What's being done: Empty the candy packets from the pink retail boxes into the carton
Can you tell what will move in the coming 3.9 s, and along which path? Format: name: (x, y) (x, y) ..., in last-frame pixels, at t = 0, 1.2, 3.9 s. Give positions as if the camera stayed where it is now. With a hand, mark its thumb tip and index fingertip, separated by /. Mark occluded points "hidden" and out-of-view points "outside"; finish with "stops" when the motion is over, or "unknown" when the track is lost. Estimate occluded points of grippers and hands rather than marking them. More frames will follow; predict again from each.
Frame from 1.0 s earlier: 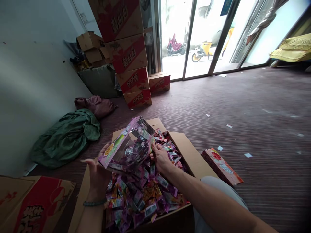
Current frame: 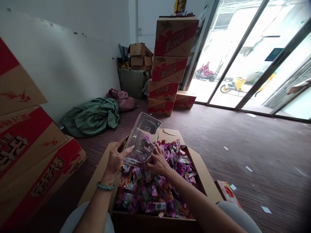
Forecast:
purple retail candy box with clear tray: (142, 138) (103, 138) outside
batch of purple candy packets: (148, 181) (154, 173) (177, 155)
left hand: (133, 146)/(130, 136) (95, 146)/(89, 141) (204, 184)/(202, 179)
right hand: (145, 162)/(144, 148) (124, 196)/(128, 180) unknown

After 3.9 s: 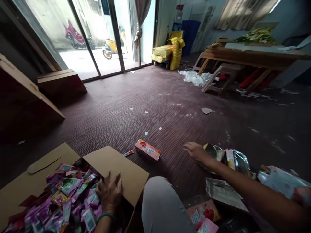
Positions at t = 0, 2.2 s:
pink retail candy box with clear tray: (148, 151) (14, 226)
left hand: (118, 180)/(117, 173) outside/(4, 218)

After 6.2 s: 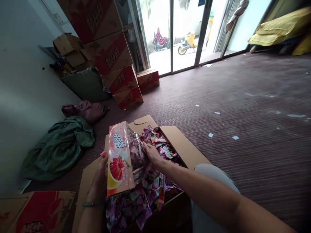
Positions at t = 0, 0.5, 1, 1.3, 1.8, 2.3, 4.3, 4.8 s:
pink retail candy box with clear tray: (124, 157) (119, 147) (86, 160) (97, 175) (89, 174) (78, 177) hidden hidden
batch of red candy packets: (136, 157) (144, 173) (144, 173) (142, 170) (156, 168) (151, 170) (158, 167) (162, 169)
right hand: (142, 142)/(142, 150) (142, 143)/(143, 151) (130, 181)/(121, 160) (130, 176)/(129, 157) (151, 159)/(154, 150) (152, 161)/(142, 149) (133, 144)/(135, 132) (142, 147)/(145, 139)

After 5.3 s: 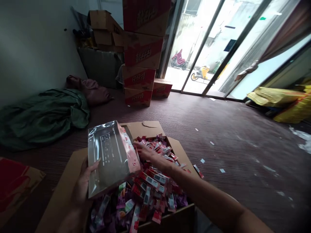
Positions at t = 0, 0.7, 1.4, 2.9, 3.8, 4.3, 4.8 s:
pink retail candy box with clear tray: (112, 159) (217, 168) (186, 175) outside outside outside hidden
batch of red candy packets: (155, 180) (140, 160) (140, 160) (140, 160) (140, 160) (150, 163) (169, 169)
small bunch of red candy packets: (198, 171) (198, 171) (198, 171) (198, 171) (193, 166) hidden hidden
left hand: (96, 161)/(96, 154) (234, 208)/(204, 166) (202, 181)/(187, 164) unknown
right hand: (139, 150)/(135, 142) (265, 200)/(250, 194) unknown

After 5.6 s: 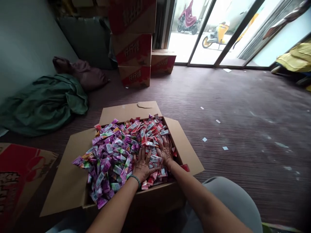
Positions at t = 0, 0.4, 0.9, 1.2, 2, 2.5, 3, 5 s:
large brown cardboard carton: (131, 159) (131, 159) (138, 162) (140, 160) (134, 157) (136, 159) (139, 157) (134, 162)
batch of red candy packets: (153, 148) outside stops
red candy packet: (185, 168) (185, 168) (185, 168) (183, 173) (180, 184) (126, 179) hidden hidden
left hand: (157, 167)/(150, 150) (132, 175)/(125, 156) (15, 226)/(48, 184) (128, 195)/(122, 175) (132, 201)/(128, 177) (110, 196)/(106, 175) (116, 196)/(108, 176) (36, 219)/(69, 187)
right hand: (157, 149)/(157, 139) (163, 144)/(162, 137) unknown

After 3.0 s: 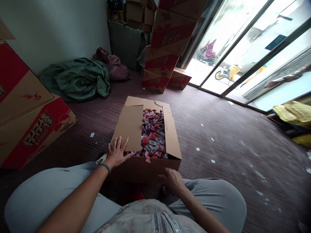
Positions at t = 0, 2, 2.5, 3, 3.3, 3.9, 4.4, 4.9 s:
large brown cardboard carton: (146, 139) (147, 137) (146, 133) (145, 136) (146, 135) (148, 133) stops
left hand: (131, 153)/(127, 139) (99, 135)/(107, 132) (122, 127)/(112, 126) (117, 140)/(107, 130) (115, 139)/(114, 132) (121, 131)/(117, 138) (125, 131)/(111, 131) (122, 134)/(111, 133)
right hand: (160, 174)/(162, 175) (203, 156)/(193, 147) (175, 136)/(184, 133) (173, 133)/(176, 136) (157, 128)/(157, 129) (149, 116)/(156, 124) (154, 113)/(157, 119) (177, 102)/(170, 106)

